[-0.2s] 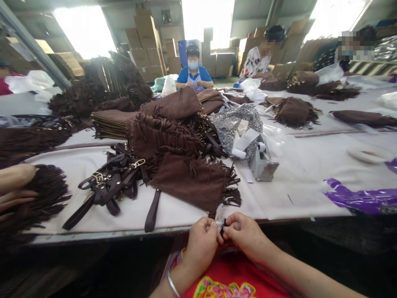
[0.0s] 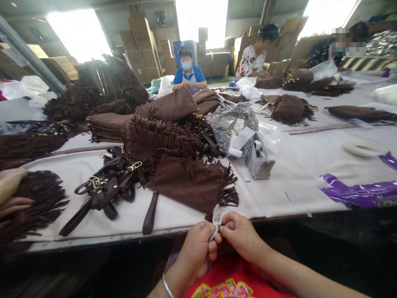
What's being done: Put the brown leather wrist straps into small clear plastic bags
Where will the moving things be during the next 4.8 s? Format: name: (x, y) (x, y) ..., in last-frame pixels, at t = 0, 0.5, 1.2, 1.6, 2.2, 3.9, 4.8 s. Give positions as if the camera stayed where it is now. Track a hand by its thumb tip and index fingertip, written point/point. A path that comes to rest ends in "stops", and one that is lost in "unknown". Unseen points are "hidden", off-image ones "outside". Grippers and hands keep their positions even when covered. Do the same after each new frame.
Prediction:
brown fringed pouch: (189, 182) (191, 189) (189, 191) (190, 189) (191, 190) (189, 187) (197, 186)
wrist strap in clear plastic sleeve: (215, 228) (221, 230) (217, 243) (220, 233) (221, 231) (269, 211) (269, 211)
left hand: (216, 224)/(217, 232) (219, 228)/(223, 246) (214, 226)/(216, 240) (217, 235)/(219, 243) (220, 248)/(225, 247) (233, 195)/(238, 204) (233, 196)/(234, 201)
right hand: (222, 230)/(223, 227) (215, 232)/(218, 235) (219, 229)/(223, 237) (218, 228)/(227, 235) (221, 223)/(226, 233) (230, 213)/(230, 217) (239, 215)/(239, 222)

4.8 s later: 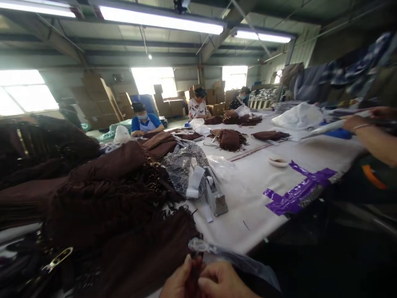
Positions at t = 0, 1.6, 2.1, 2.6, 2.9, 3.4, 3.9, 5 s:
brown fringed pouch: (152, 261) hidden hidden hidden (135, 271) (134, 271) (135, 269) (140, 267)
small clear plastic bag: hidden (227, 170) (231, 172) (235, 238) (204, 277) (206, 277) outside outside
right hand: (204, 283)/(206, 294) (225, 175)/(226, 174) (234, 174)/(235, 179) (238, 249)/(239, 247) (200, 278)/(204, 276) (202, 268)/(213, 279) outside outside

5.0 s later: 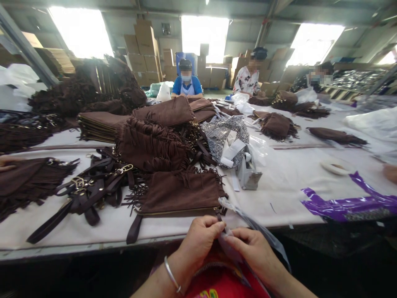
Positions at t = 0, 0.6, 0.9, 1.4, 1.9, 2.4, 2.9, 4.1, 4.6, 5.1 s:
small clear plastic bag: (228, 244) (226, 251) (220, 238) (221, 234) (219, 226) (215, 229) (212, 231) hidden hidden hidden
left hand: (225, 225)/(223, 234) (216, 229)/(216, 235) (211, 218)/(213, 223) (223, 212)/(221, 225) (219, 221)/(219, 228) (216, 233)/(219, 237) (214, 232)/(215, 243) unknown
right hand: (226, 238)/(223, 243) (222, 229)/(222, 240) (221, 229)/(227, 243) (222, 222)/(227, 238) (225, 227)/(220, 228) (222, 226)/(220, 230) (217, 231)/(220, 236) (261, 162)/(260, 167) (262, 167)/(263, 171) (258, 181)/(259, 184)

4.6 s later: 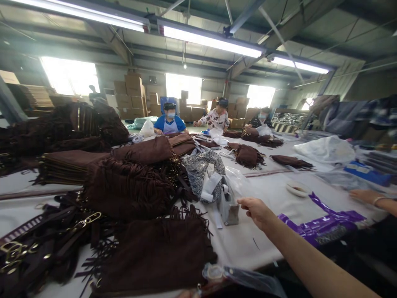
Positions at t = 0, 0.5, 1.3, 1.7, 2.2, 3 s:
right hand: (238, 201)/(239, 204) (238, 216)/(239, 219) (196, 297)/outside (195, 297)/outside outside outside

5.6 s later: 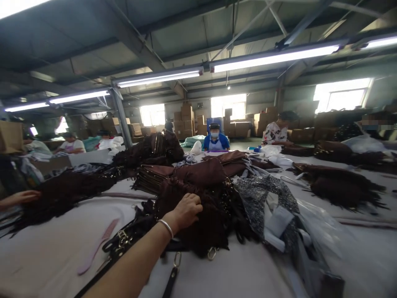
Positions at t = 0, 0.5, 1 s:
brown fringed pouch: (195, 217) (191, 220) (187, 222)
left hand: (200, 220)/(202, 213) (186, 207)/(189, 207) (189, 192)/(192, 190)

